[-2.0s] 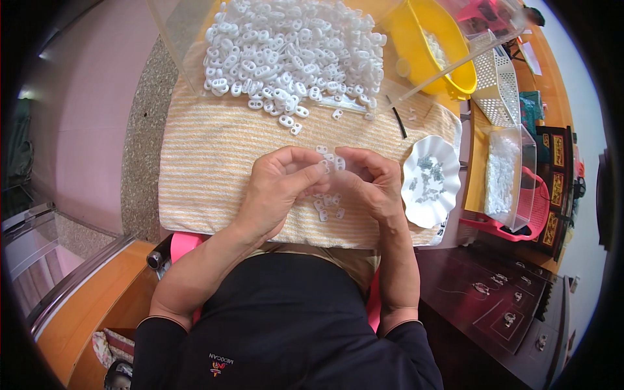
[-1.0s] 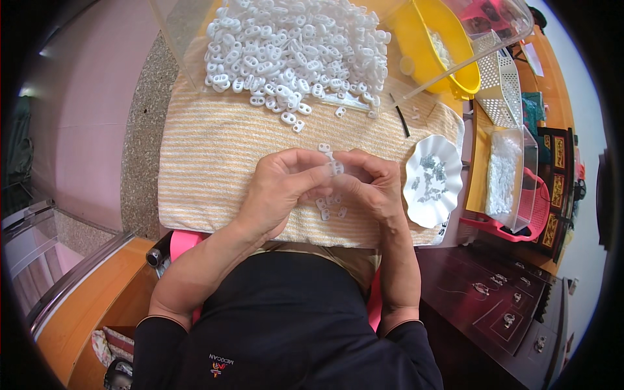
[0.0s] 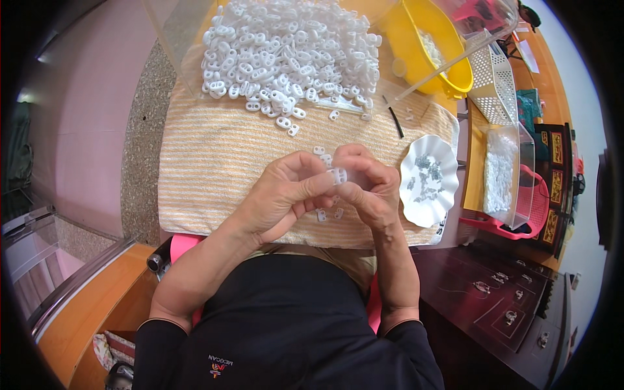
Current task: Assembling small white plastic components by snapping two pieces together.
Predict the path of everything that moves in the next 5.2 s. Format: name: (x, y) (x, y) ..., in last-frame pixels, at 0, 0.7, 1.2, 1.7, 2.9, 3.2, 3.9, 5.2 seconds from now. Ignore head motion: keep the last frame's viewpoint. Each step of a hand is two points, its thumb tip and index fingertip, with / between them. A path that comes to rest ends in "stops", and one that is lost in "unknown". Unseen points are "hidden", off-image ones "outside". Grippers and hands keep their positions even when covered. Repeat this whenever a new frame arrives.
white two-hole plastic shell: (338, 176) (338, 188) (337, 183) (474, 101) hidden hidden hidden hidden
left hand: (326, 176)/(323, 175) (329, 186)/(321, 190) (329, 183)/(324, 184) (328, 176)/(330, 173) (327, 165)/(323, 165) (325, 165)/(321, 166) (323, 163)/(321, 165) (313, 159)/(319, 156)
right hand: (337, 192)/(336, 167) (336, 204)/(334, 177) (337, 194)/(333, 174) (476, 110)/(478, 103) (335, 122)/(338, 121) (336, 128)/(340, 125) (319, 114)/(334, 119) (321, 171)/(327, 161)

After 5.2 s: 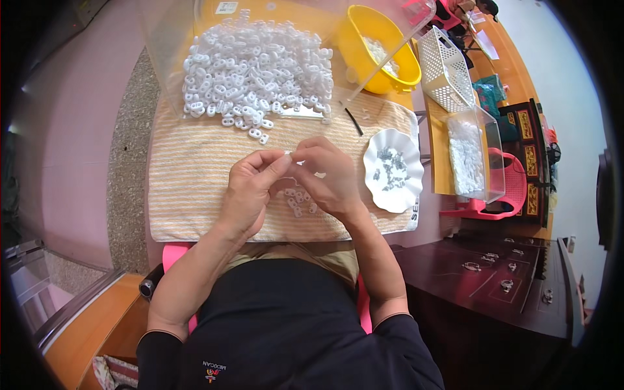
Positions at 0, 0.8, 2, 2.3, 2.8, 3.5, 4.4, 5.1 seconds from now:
white scalloped dish: (393, 171) (393, 171) (393, 171) (393, 171) (389, 167) (389, 155) stops
left hand: (283, 159)/(289, 157) (289, 163)/(289, 161) (297, 175)/(297, 167) (298, 173)/(297, 167) (294, 172)/(293, 164) (293, 172)/(291, 163) (294, 173)/(293, 164) (296, 176)/(297, 168)
right hand: (292, 169)/(295, 160) (302, 165)/(301, 157) (380, 177)/(383, 172) (390, 174)/(393, 170) (417, 173)/(421, 169) (397, 157)/(398, 152) (382, 161)/(379, 152) (383, 162)/(384, 160)

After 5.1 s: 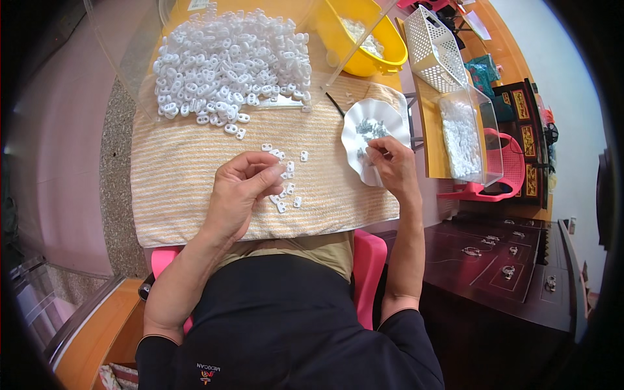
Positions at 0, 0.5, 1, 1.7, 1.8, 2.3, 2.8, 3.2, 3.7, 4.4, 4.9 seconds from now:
left hand: (275, 170)/(276, 162) (295, 185)/(300, 185) (293, 186)/(298, 192) (296, 188)/(295, 186) (295, 186)/(295, 184) (295, 186)/(295, 185) (294, 188)/(301, 190) (289, 181)/(296, 176) (287, 178)/(293, 172) (286, 181)/(291, 172) (287, 183)/(293, 174)
right hand: (371, 149)/(372, 146) (304, 187)/(303, 181) (303, 194)/(301, 185) (303, 182)/(298, 184) (303, 184)/(298, 184) (363, 154)/(366, 149) (302, 192)/(300, 182) (307, 181)/(305, 178) (301, 181)/(299, 179) stops

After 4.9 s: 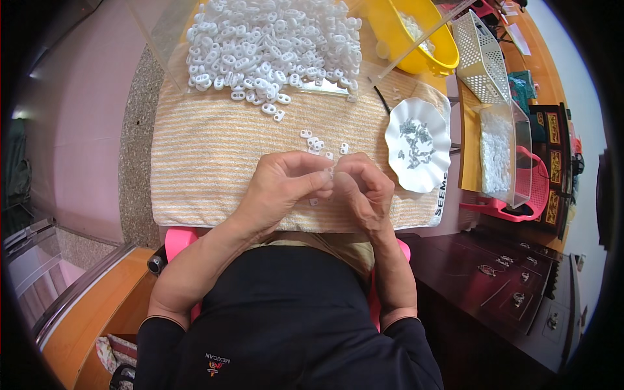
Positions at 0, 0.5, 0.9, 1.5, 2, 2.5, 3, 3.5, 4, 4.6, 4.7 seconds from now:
white two-hole plastic shell: hidden hidden hidden hidden hidden (319, 87) (325, 116) (321, 130) (315, 141) (320, 142) (323, 141)
small translucent plastic insert: (330, 173) (330, 172) (329, 172) (319, 149) (304, 140) (305, 141) stops
left hand: (324, 176)/(331, 166) (326, 176)/(331, 166) (325, 177)/(330, 166) (310, 155)/(316, 145) (299, 145)/(303, 135) (299, 145)/(303, 135) (299, 143)/(304, 136) (300, 144)/(305, 137) stops
right hand: (338, 176)/(337, 174) (337, 173)/(336, 177) (336, 173)/(333, 177) (339, 136)/(338, 134) (300, 94)/(301, 80) (319, 100)/(318, 87) (332, 126)/(329, 114) (326, 141)/(325, 130) (320, 151)/(316, 140) (325, 152)/(317, 138) (324, 152)/(319, 132)

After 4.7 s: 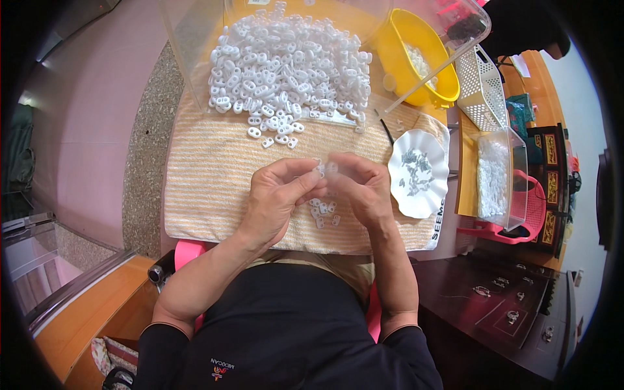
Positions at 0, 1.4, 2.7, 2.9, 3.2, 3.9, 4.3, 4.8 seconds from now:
white two-hole plastic shell: (332, 169) (333, 171) (329, 177) (329, 177) (330, 180) (334, 184) (332, 189) (337, 189)
right hand: (333, 179)/(329, 160) (335, 183)/(330, 163) (330, 189)/(326, 169) (330, 188)/(326, 170) (330, 192)/(325, 173) (335, 199)/(330, 176) (332, 204)/(327, 181) (336, 199)/(331, 185)

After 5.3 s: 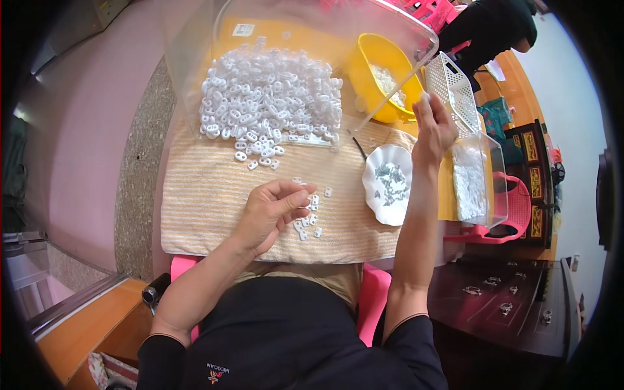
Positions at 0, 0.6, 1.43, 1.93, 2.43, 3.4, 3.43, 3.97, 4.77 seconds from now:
left hand: (302, 195)/(304, 191) (291, 184)/(294, 182) (294, 185)/(295, 183) (293, 185)/(295, 183) (292, 185)/(294, 183) (299, 189)/(302, 190) (300, 189)/(302, 190) (303, 194)/(305, 192) (306, 201)/(305, 192)
right hand: (424, 99)/(428, 93) (327, 151)/(329, 144) (315, 151)/(314, 149) (315, 149)/(312, 146) (317, 150)/(313, 143) (310, 192)/(312, 182) (310, 191)/(311, 181) (313, 197)/(312, 191) (382, 175)/(383, 168)

